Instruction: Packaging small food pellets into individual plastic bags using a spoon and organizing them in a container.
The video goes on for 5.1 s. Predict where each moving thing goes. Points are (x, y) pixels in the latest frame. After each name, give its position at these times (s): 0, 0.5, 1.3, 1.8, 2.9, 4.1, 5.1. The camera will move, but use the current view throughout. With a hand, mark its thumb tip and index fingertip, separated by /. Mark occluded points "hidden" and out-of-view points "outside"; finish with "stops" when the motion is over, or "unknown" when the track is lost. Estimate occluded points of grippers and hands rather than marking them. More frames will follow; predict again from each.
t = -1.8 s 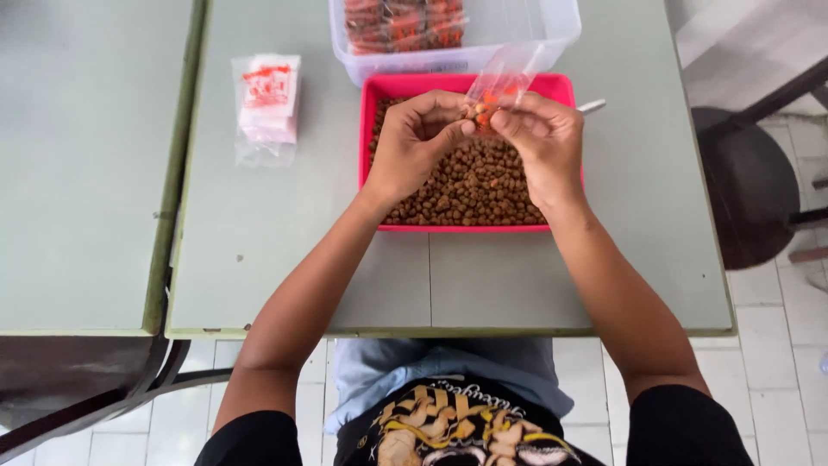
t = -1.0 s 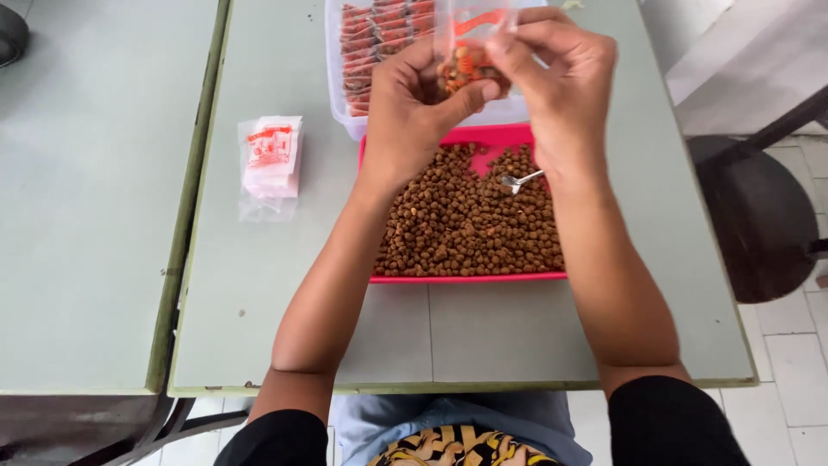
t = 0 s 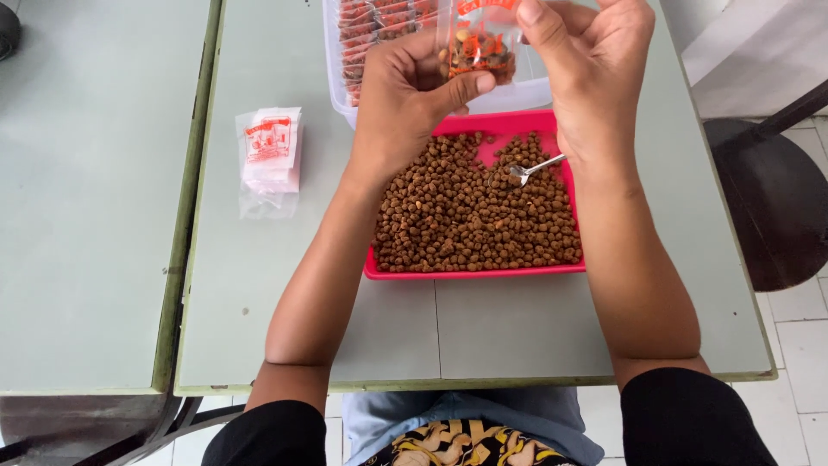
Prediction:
small clear bag of pellets with red print: (479, 39) (472, 38) (478, 41) (434, 82) (443, 39) (394, 122) (394, 132)
metal spoon: (551, 160) (551, 160) (551, 160) (551, 160) (551, 160) (560, 155) (499, 149)
left hand: (498, 79)/(498, 43) (490, 73)/(490, 32) (494, 81)/(497, 44) (448, 37)/(450, 32) (472, 70)/(470, 34) (409, 153)/(403, 138) (406, 151)/(393, 153)
right hand: (513, 3)/outside (505, 20)/(534, 25) (511, 14)/(508, 20) (444, 55)/(437, 56) (483, 22)/(472, 23) (576, 143)/(585, 140) (527, 144)/(519, 141)

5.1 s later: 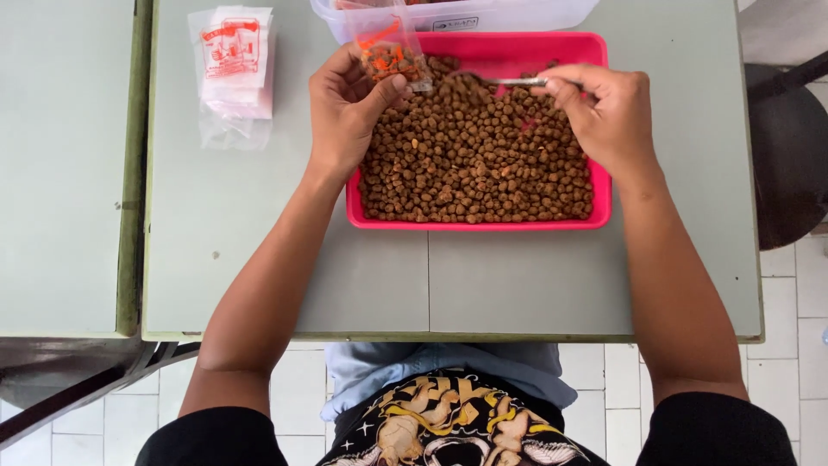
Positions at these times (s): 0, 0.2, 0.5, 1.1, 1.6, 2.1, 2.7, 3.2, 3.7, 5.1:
small clear bag of pellets with red print: (389, 49) (388, 47) (398, 53) (400, 53) (401, 54) (401, 56) (402, 69) (396, 81) (421, 82) (448, 122)
metal spoon: (520, 82) (529, 105) (573, 56) (568, 60) (569, 71) (550, 79) (547, 91) (566, 86) (591, 77) (545, 139)
left hand: (404, 77)/(387, 78) (404, 78)/(393, 67) (413, 90)/(405, 66) (414, 87)/(405, 71) (414, 86)/(404, 72) (415, 87)/(406, 73) (414, 94)/(400, 90) (414, 102)/(404, 94) (433, 117)/(421, 95) (444, 140)/(446, 118)
right hand: (552, 77)/(541, 73) (550, 101)/(542, 94) (625, 35)/(616, 37) (617, 30)/(603, 41) (624, 36)/(606, 50) (588, 47)/(574, 49) (586, 51)/(565, 66) (626, 47)/(600, 66) (661, 36)/(645, 51) (586, 144)/(584, 133)

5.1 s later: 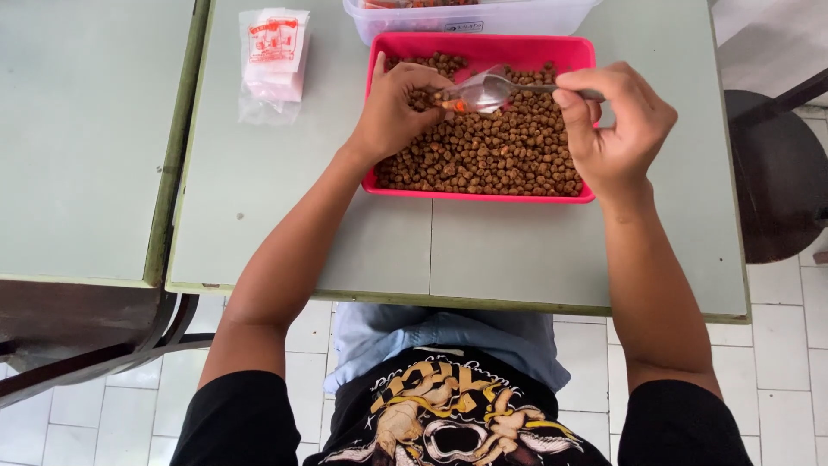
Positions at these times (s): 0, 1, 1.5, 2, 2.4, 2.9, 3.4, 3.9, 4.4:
small clear bag of pellets with red print: (455, 97) (414, 39) (416, 41) (455, 28) outside outside outside outside outside
metal spoon: (533, 88) (616, 27) (552, 69) (542, 50) stops
left hand: (452, 114)/(454, 93) (427, 67)/(421, 45) (423, 70)/(419, 41) (461, 46)/(467, 28) outside outside outside outside outside
right hand: (565, 85)/(565, 82) (678, 3)/(671, 18) (595, 55)/(605, 47) (470, 45)/(473, 12) outside outside outside outside outside

